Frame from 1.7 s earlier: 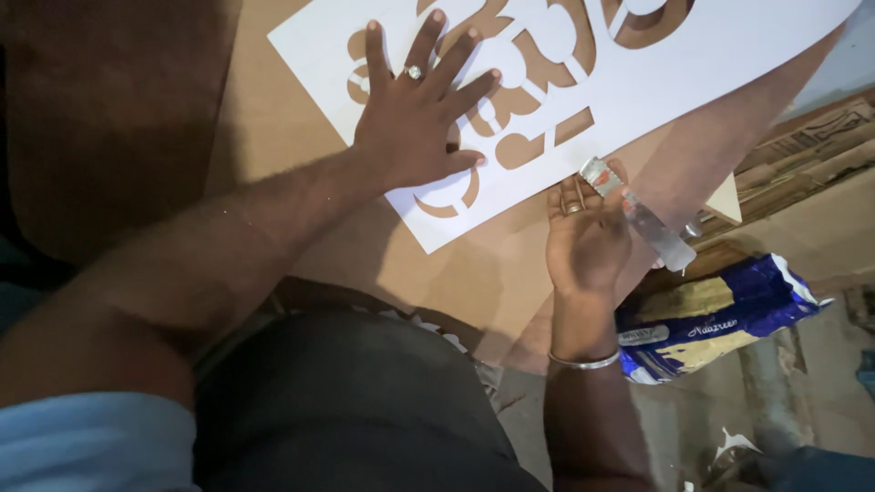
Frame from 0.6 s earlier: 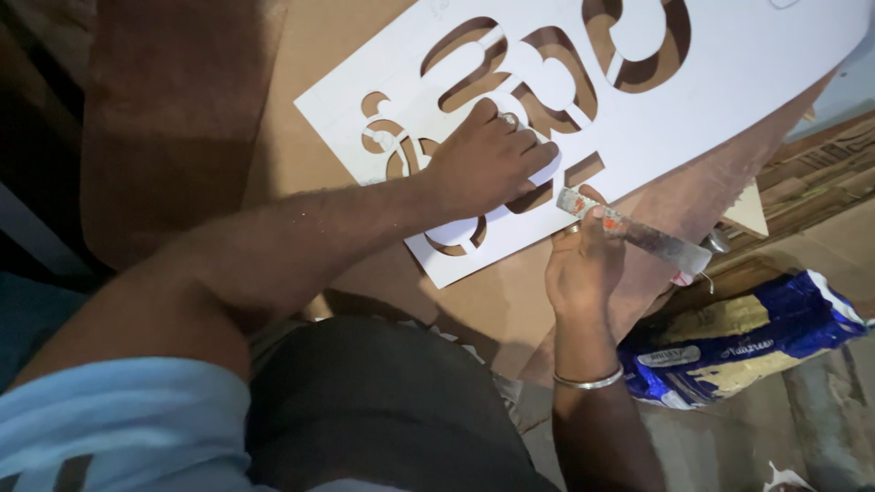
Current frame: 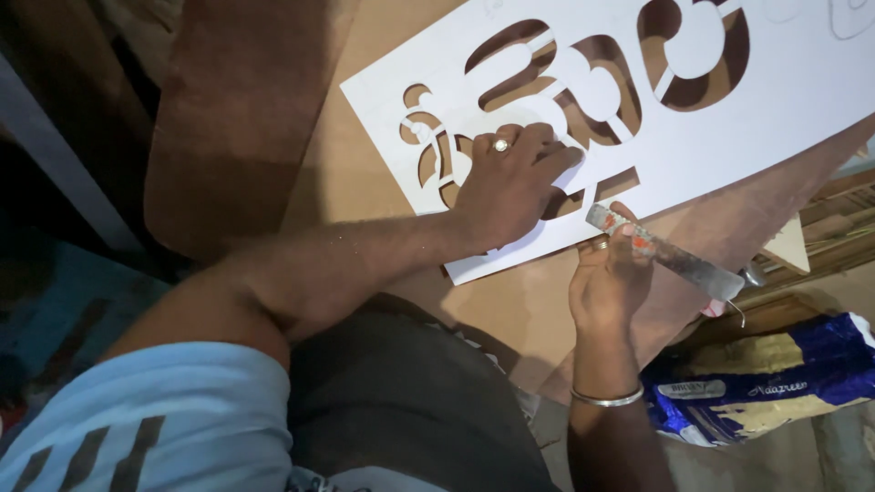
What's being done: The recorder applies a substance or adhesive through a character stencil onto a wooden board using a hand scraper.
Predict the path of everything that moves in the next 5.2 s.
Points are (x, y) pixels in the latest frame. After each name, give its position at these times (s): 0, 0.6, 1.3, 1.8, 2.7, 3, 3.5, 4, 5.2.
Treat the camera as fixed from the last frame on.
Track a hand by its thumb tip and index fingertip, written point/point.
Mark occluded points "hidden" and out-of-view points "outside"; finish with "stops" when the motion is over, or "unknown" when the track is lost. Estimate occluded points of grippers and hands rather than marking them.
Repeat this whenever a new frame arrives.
white paper lettering stencil: (615, 102) (614, 107) (612, 108) (612, 111) (612, 111) (623, 105) (639, 125) (622, 154) (642, 180)
flat metal blade with orange marks: (666, 253) (666, 251) (664, 251) (666, 250) (665, 249) (667, 251) (672, 228) (648, 169) (640, 143)
left hand: (548, 191)/(576, 154) (545, 198)/(549, 124) (558, 196)/(606, 127) (507, 203)/(551, 176) (531, 274)/(547, 215) (509, 272)/(522, 228) (492, 237)/(516, 205) (509, 234)/(518, 203) (511, 229)/(519, 194)
right hand: (628, 231)/(617, 204) (626, 228)/(620, 205) (626, 229)/(617, 205) (628, 228)/(621, 205) (630, 222)/(619, 203) (637, 223)/(622, 201) (637, 211)/(617, 195) (583, 173)/(578, 165) (573, 152)/(567, 157)

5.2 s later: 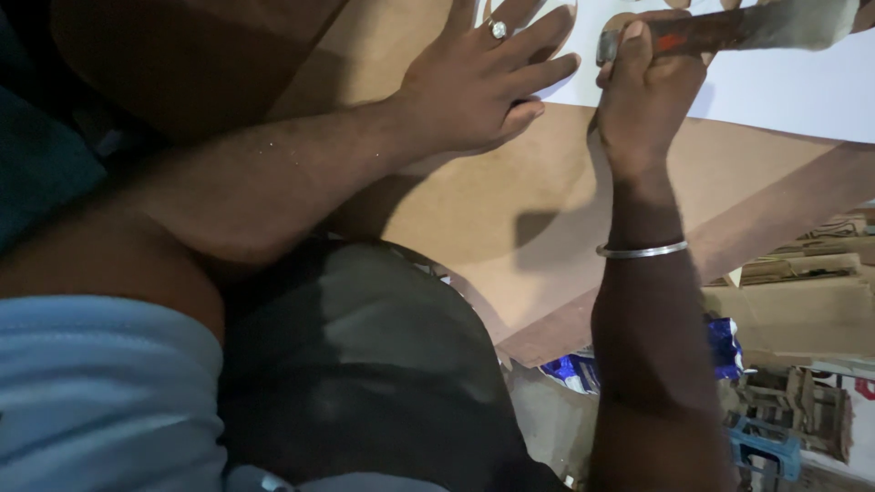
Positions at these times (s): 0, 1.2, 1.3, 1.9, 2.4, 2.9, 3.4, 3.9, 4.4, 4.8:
white paper lettering stencil: (725, 68) (725, 81) (725, 81) (721, 80) (712, 28) (719, 21) (719, 17) (719, 12) (716, 12) (709, 23)
flat metal blade with orange marks: (725, 30) (708, 43) (705, 45) (696, 47) (724, 69) (715, 62) (709, 56) (713, 47) (718, 50) (744, 143)
left hand: (534, 110)/(562, 61) (538, 109)/(570, 52) (537, 108)/(569, 52) (534, 110)/(566, 55) (536, 117)/(561, 63) (528, 119)/(556, 63) (533, 119)/(555, 62) (533, 119)/(555, 60) (530, 117)/(552, 58) (516, 126)/(545, 66)
right hand: (638, 26)/(626, 33) (629, 42)/(616, 50) (627, 43)/(617, 47) (619, 54)/(614, 57) (636, 53)/(633, 51) (625, 52)/(622, 50) (627, 47)/(621, 47) (632, 38)/(617, 42) (634, 37)/(621, 39) (688, 96)/(682, 85)

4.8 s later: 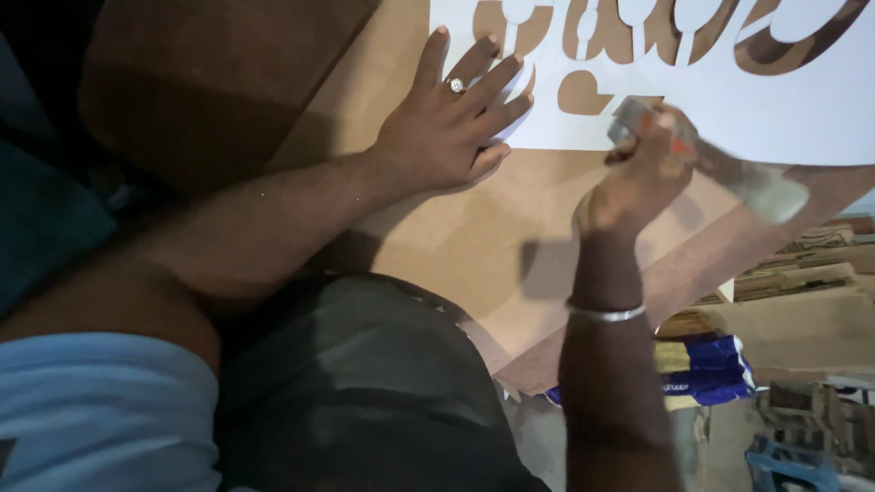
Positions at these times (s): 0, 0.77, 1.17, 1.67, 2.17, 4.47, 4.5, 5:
white paper lettering stencil: (663, 55) (682, 45) (679, 31) (674, 36) (671, 45) (491, 71) stops
flat metal blade with orange marks: (707, 160) (696, 191) (701, 191) (699, 193) (695, 194) hidden hidden (625, 320)
left hand: (496, 150)/(518, 96) (532, 178)/(556, 117) (551, 175)/(539, 142) (576, 192)/(556, 161) (532, 167)/(541, 137) (533, 210)/(592, 170) (535, 210)/(593, 169) (544, 219)/(601, 167)
right hand: (653, 119)/(647, 109) (678, 158)/(660, 143) stops

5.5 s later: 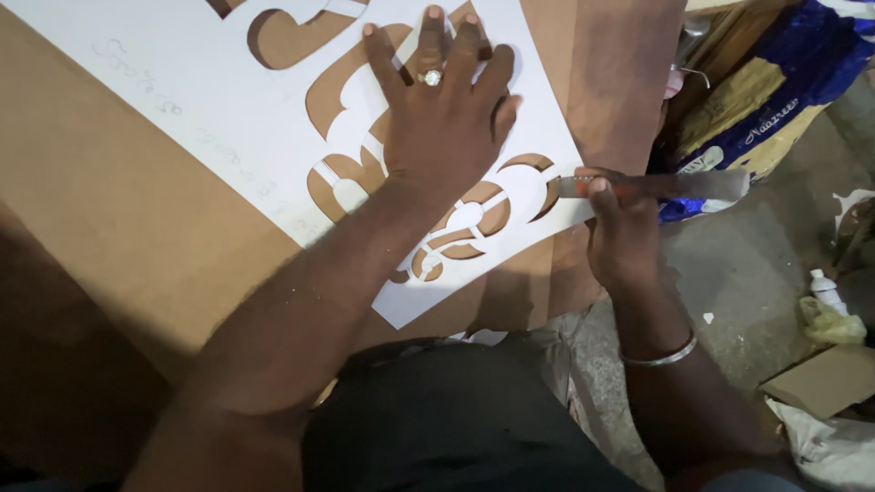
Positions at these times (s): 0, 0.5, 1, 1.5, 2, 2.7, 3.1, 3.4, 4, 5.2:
white paper lettering stencil: (342, 96) (344, 63) (357, 59) (365, 54) (367, 56) (358, 88) (376, 38) outside outside outside
flat metal blade with orange marks: (656, 186) (665, 189) (655, 192) (654, 189) (650, 189) (556, 217) (484, 198) outside outside (366, 88)
left hand: (511, 102)/(498, 52) (502, 127)/(500, 107) (502, 138)/(503, 116) (511, 139)/(504, 114) (508, 146)/(505, 109) (495, 343)/(471, 336) (328, 278)/(326, 236) (261, 275)/(274, 234) (166, 203)/(171, 153) (220, 236)/(224, 199)
right hand: (597, 180)/(577, 178) (603, 183)/(589, 176) (593, 183)/(583, 178) (596, 184)/(580, 178) (591, 183)/(577, 179) (520, 227)/(502, 226) (451, 216)/(434, 222) (508, 9)/(496, 4) outside (326, 78)/(328, 43)

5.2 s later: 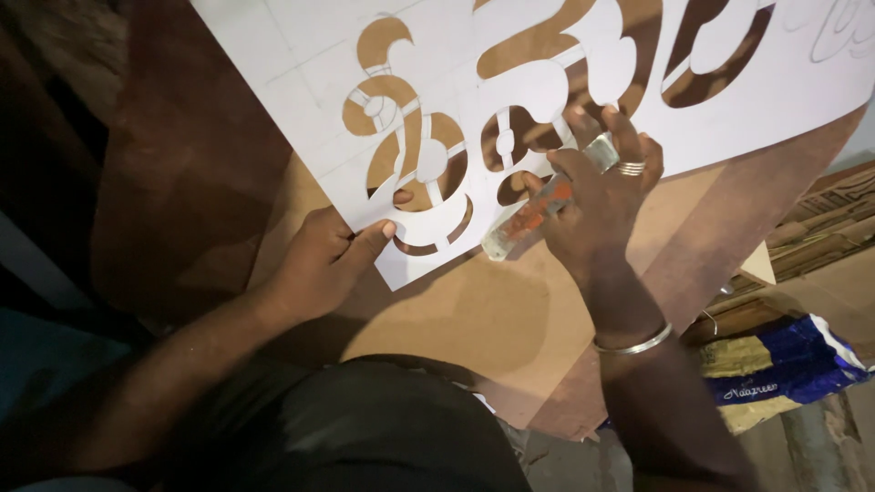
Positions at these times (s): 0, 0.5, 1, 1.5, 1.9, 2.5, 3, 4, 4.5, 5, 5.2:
white paper lettering stencil: (581, 75) (576, 67) (577, 71) (573, 80) (565, 94) (561, 103) (556, 102) (559, 98) (543, 108) (544, 117) (542, 120)
flat metal blade with orange marks: (550, 200) (537, 196) (527, 206) (550, 206) (545, 294) (506, 316) (515, 315) (522, 298) (506, 264) (619, 249) (612, 192)
left hand: (390, 227)/(408, 204) (393, 236)/(410, 208) (397, 237)/(414, 216) (394, 241)/(408, 215) (395, 240)/(411, 214) (394, 239)/(409, 217) (393, 239)/(407, 215) (393, 235)/(404, 206) (365, 190)/(318, 135) (462, 235)/(455, 179) (464, 234)/(458, 177)
right hand: (525, 175)/(549, 159) (511, 176)/(533, 158) (523, 177)/(521, 170) (524, 191)/(551, 160) (537, 237)/(547, 219) (488, 282)/(504, 250) (496, 281)/(509, 252) (508, 270)/(517, 236) (502, 242)/(503, 215) (569, 223)/(558, 154) (541, 179)/(525, 150)

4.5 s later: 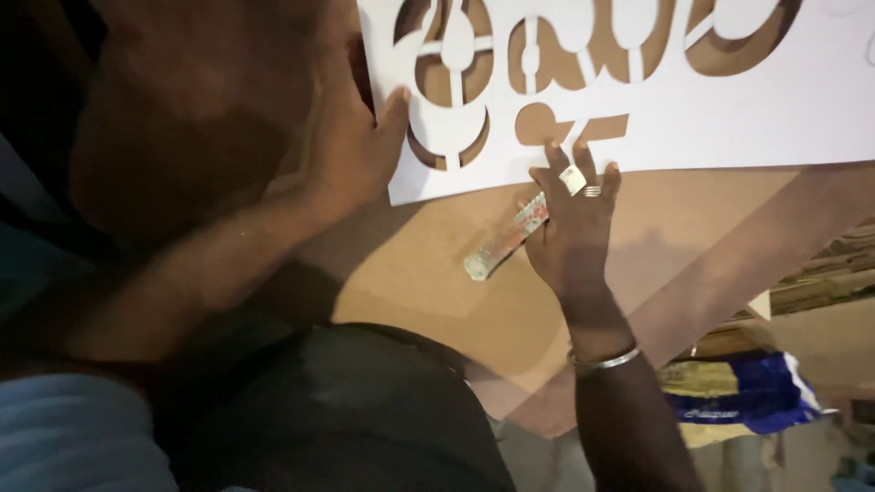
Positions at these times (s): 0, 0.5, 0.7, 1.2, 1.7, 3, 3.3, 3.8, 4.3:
white paper lettering stencil: (615, 61) (616, 70) (612, 73) (614, 65) (619, 66) (648, 119) (652, 118) (658, 119) (668, 119)
flat metal blade with orange marks: (522, 225) (656, 224) (667, 163) (659, 83) (660, 85) (636, 87) (640, 84) (643, 89) (647, 90)
left hand: (406, 103)/(371, 26) (489, 181)/(501, 117) (492, 181)/(504, 117) (489, 175)/(502, 114) (494, 174)/(509, 112) (495, 159)/(515, 95) (495, 158)/(514, 94) stops
right hand: (523, 202)/(532, 174) (615, 184)/(618, 113) (597, 132)/(584, 102) (577, 81)/(570, 89) (576, 85)/(570, 91) (572, 95)/(554, 123) (569, 95)/(563, 114) (563, 106)/(561, 113) (561, 107)/(564, 117)

